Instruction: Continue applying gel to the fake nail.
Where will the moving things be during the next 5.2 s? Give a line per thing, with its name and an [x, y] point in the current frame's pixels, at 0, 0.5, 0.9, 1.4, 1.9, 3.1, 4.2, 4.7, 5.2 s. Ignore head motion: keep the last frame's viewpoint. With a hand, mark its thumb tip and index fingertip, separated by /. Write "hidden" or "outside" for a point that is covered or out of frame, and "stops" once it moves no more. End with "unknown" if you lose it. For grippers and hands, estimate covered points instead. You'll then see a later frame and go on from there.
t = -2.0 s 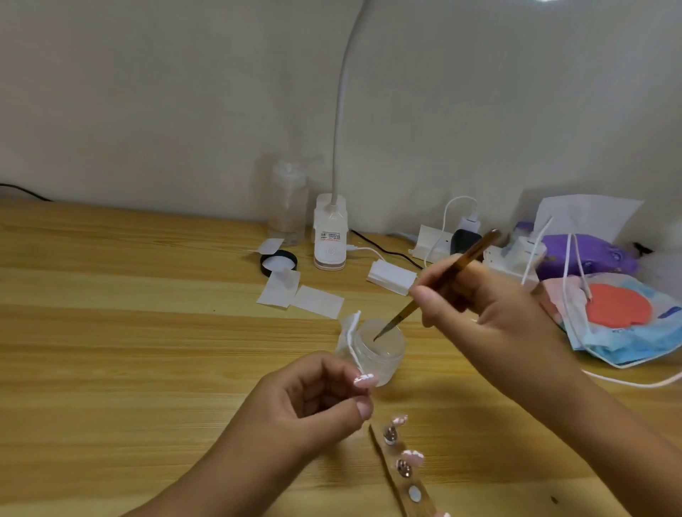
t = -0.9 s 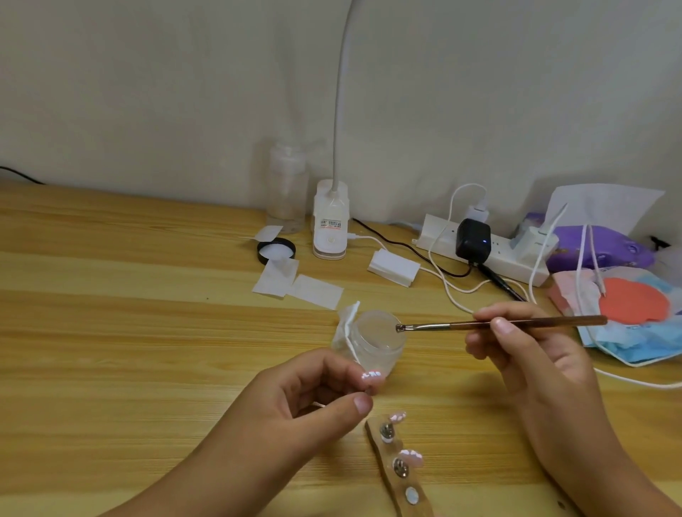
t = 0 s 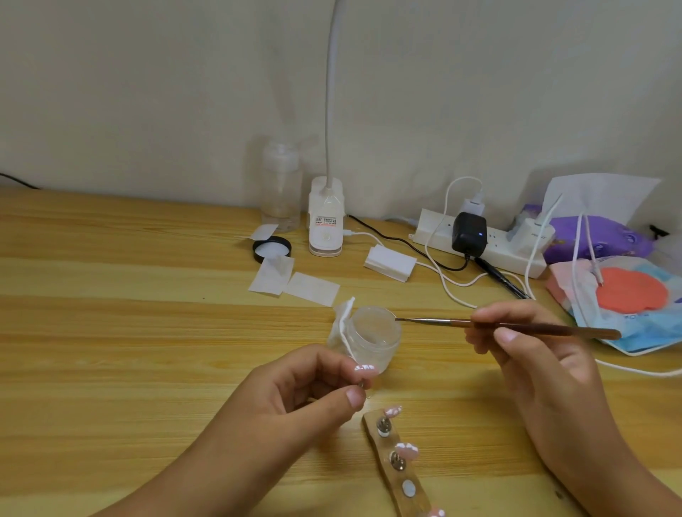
brown-handled nail brush: [507, 327] [514, 336] [516, 319] [478, 348] [508, 346] [505, 346] [487, 349] [482, 347] [478, 346]
pink fake nail on metal stand: [364, 372] [364, 371] [373, 384] [374, 388] [377, 394] [378, 395] [381, 400] [381, 401] [382, 408]
left hand: [369, 409]/[375, 376] [360, 412]/[375, 379] [368, 420]/[371, 392] [372, 420]/[373, 399] [373, 424]/[367, 408] [376, 428]/[373, 411] [380, 432]/[375, 408] [378, 432]/[374, 413] [378, 441]/[373, 419]
right hand: [494, 335]/[471, 320] [493, 350]/[477, 346] [512, 318]/[499, 321] [473, 357]/[460, 352] [493, 353]/[474, 345] [492, 347]/[456, 337] [479, 347]/[483, 346] [485, 346]/[477, 337] [504, 351]/[474, 337]

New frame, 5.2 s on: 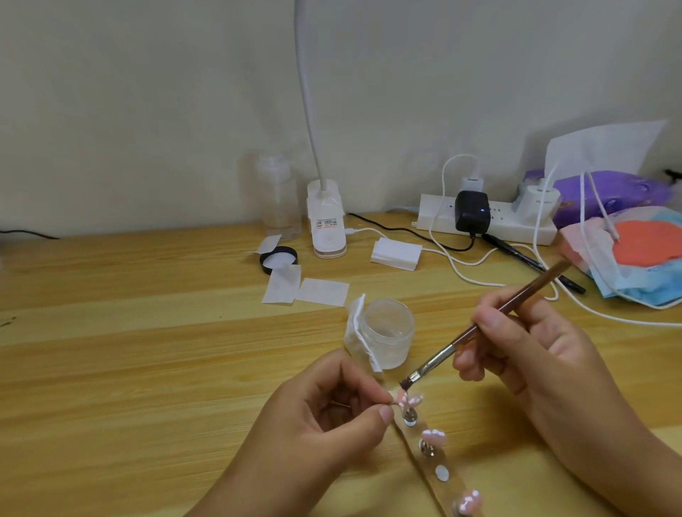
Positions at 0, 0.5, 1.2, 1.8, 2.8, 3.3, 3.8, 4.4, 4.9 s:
brown-handled nail brush: [485, 324] [495, 327] [504, 326] [503, 327] [507, 336] [504, 337] [497, 346] [503, 326] [509, 308]
pink fake nail on metal stand: [401, 399] [396, 385] [396, 391] [399, 397] [392, 387] [398, 400] [401, 397] [391, 386] [407, 417]
left hand: [400, 431]/[393, 410] [399, 423]/[396, 401] [398, 422]/[394, 402] [396, 422]/[393, 406] [398, 417]/[391, 400] [399, 421]/[396, 412] [396, 418]/[392, 413] [394, 413]/[390, 404] [428, 446]/[413, 436]
right hand: [508, 326]/[481, 316] [494, 333]/[486, 320] [497, 332]/[489, 330] [494, 333]/[491, 333] [503, 349]/[490, 334] [490, 344]/[489, 343] [492, 350]/[481, 344] [494, 330]/[490, 332] [505, 311]/[495, 304]

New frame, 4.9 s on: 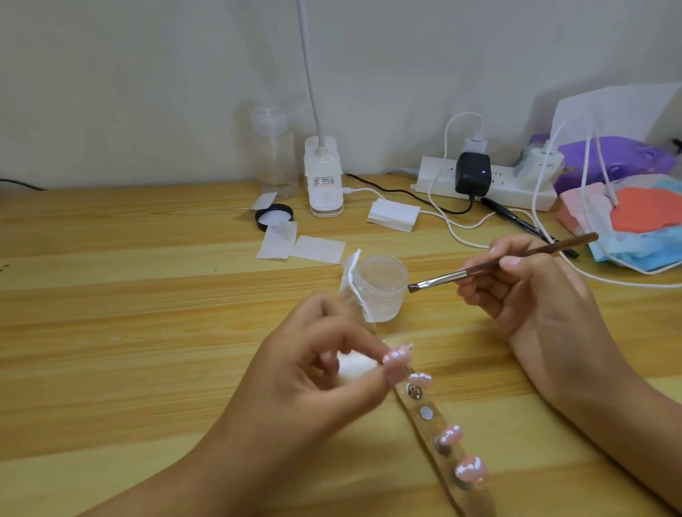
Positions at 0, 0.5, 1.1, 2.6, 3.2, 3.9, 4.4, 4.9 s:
brown-handled nail brush: [503, 262] [496, 264] [514, 252] [520, 251] [517, 255] [512, 252] [510, 264] [535, 250]
pink fake nail on metal stand: [396, 357] [433, 401] stops
pink fake nail on metal stand: [450, 436] [450, 436] [454, 436] [361, 299] [334, 276] [330, 277] [332, 278] [340, 285]
left hand: [415, 381]/[401, 373] [434, 401]/[426, 404] [457, 442]/[461, 445] [360, 326]/[370, 319] [341, 295]/[346, 287] [329, 297]/[342, 292] [336, 298]/[343, 294] [340, 308]/[345, 298]
right hand: [498, 266]/[489, 258] [495, 268]/[484, 260] [488, 258]/[469, 242] [516, 253]/[482, 240] [514, 256]/[483, 252] [502, 236]/[477, 245] [502, 274]/[475, 264] [526, 253]/[502, 244]

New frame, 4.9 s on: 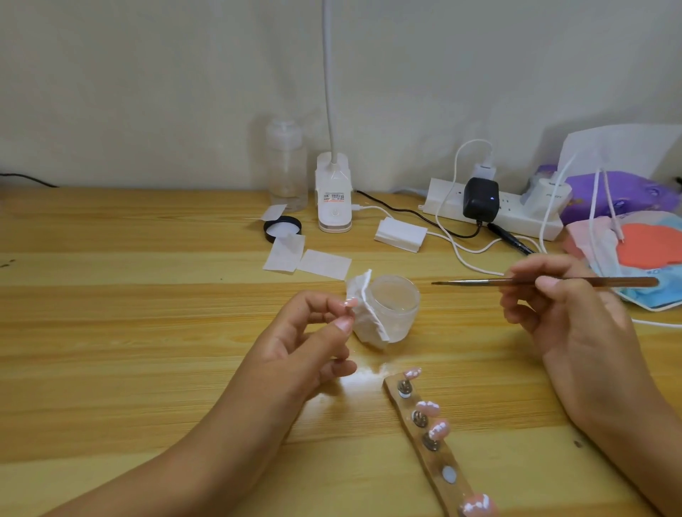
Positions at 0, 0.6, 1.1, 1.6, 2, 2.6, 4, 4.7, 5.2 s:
brown-handled nail brush: [545, 282] [501, 315] [499, 313] [497, 315] [513, 315] [506, 316] [504, 315] [510, 313] [505, 319]
pink fake nail on metal stand: [350, 305] [389, 348] [392, 351] [393, 355] [395, 351] [386, 346] [390, 352] [402, 386] [401, 388]
left hand: [349, 329]/[353, 318] [392, 367]/[389, 358] [394, 371]/[399, 360] [391, 375]/[397, 359] [389, 376]/[395, 367] [391, 377]/[385, 368] [380, 365]/[403, 366] [393, 397]/[396, 400] [392, 399]/[391, 404]
right hand: [534, 284]/[511, 274] [499, 315]/[486, 321] [496, 310]/[483, 316] [496, 312]/[482, 321] [501, 313]/[488, 320] [499, 315]/[483, 321] [518, 301]/[485, 318] [522, 294]/[486, 316] [514, 299]/[482, 321]

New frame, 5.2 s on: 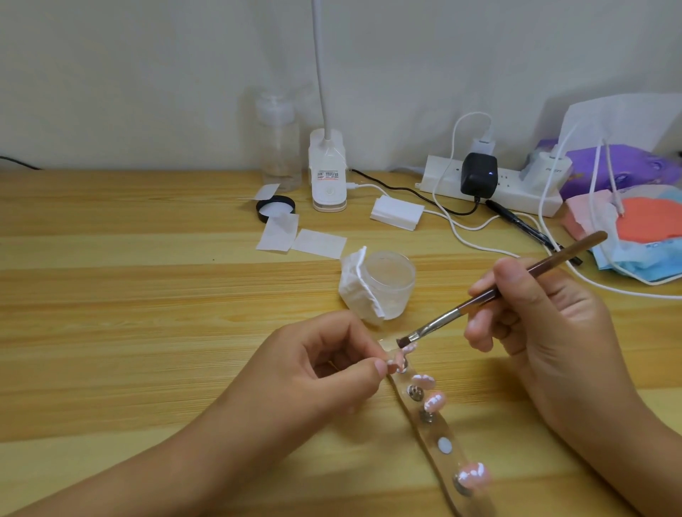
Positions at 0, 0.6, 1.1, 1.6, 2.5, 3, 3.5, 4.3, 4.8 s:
brown-handled nail brush: [502, 289] [509, 281] [501, 278] [507, 270] [511, 268] [512, 270] [508, 273] [509, 272] [526, 271]
pink fake nail on metal stand: [395, 361] [385, 324] [384, 326] [392, 342] [441, 434] [446, 436] [451, 439] stops
large pink fake nail on metal stand: [472, 475] [472, 475] [472, 475] [472, 475] [472, 475] [472, 475] [472, 475] [472, 475] [453, 438]
left hand: [386, 371]/[386, 378] [382, 340]/[395, 339] [378, 348]/[390, 347] [400, 367]/[391, 363] [422, 445]/[429, 451] unknown
right hand: [511, 267]/[479, 292] [516, 265]/[483, 282] [501, 265]/[470, 278] [508, 252]/[477, 267] [509, 249]/[478, 264] [511, 251]/[481, 268] [513, 251]/[477, 269] [504, 250]/[477, 267] [498, 263]/[475, 265]

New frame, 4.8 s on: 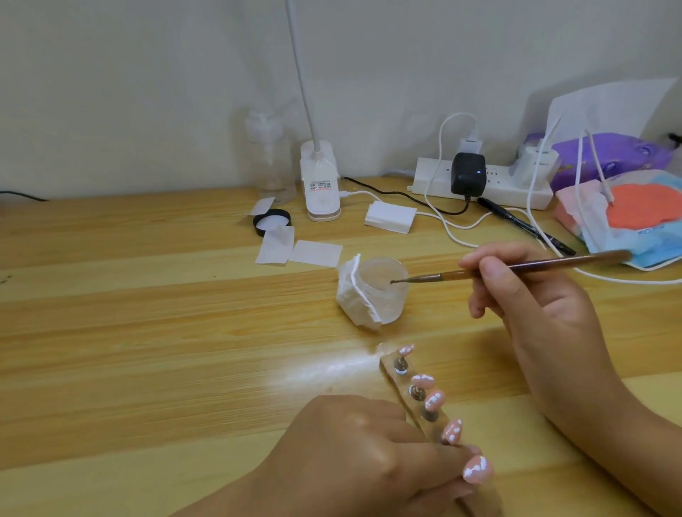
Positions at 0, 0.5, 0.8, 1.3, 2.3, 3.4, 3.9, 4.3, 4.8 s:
brown-handled nail brush: [510, 269] [448, 222] [390, 235] [507, 245] [517, 260] [501, 279] [501, 292] [511, 288] [494, 294]
large pink fake nail on metal stand: [449, 435] [420, 393] [370, 329] [341, 304] [354, 305] [379, 325] [382, 332] [373, 327] [373, 332]
right hand: [484, 263]/[461, 267] [415, 232]/[399, 246] [366, 248]/[366, 269] [510, 245]/[475, 243] [508, 262]/[486, 261] [498, 276]/[475, 280] [495, 295]/[469, 304] [502, 293]/[478, 294] [487, 300]/[456, 292]

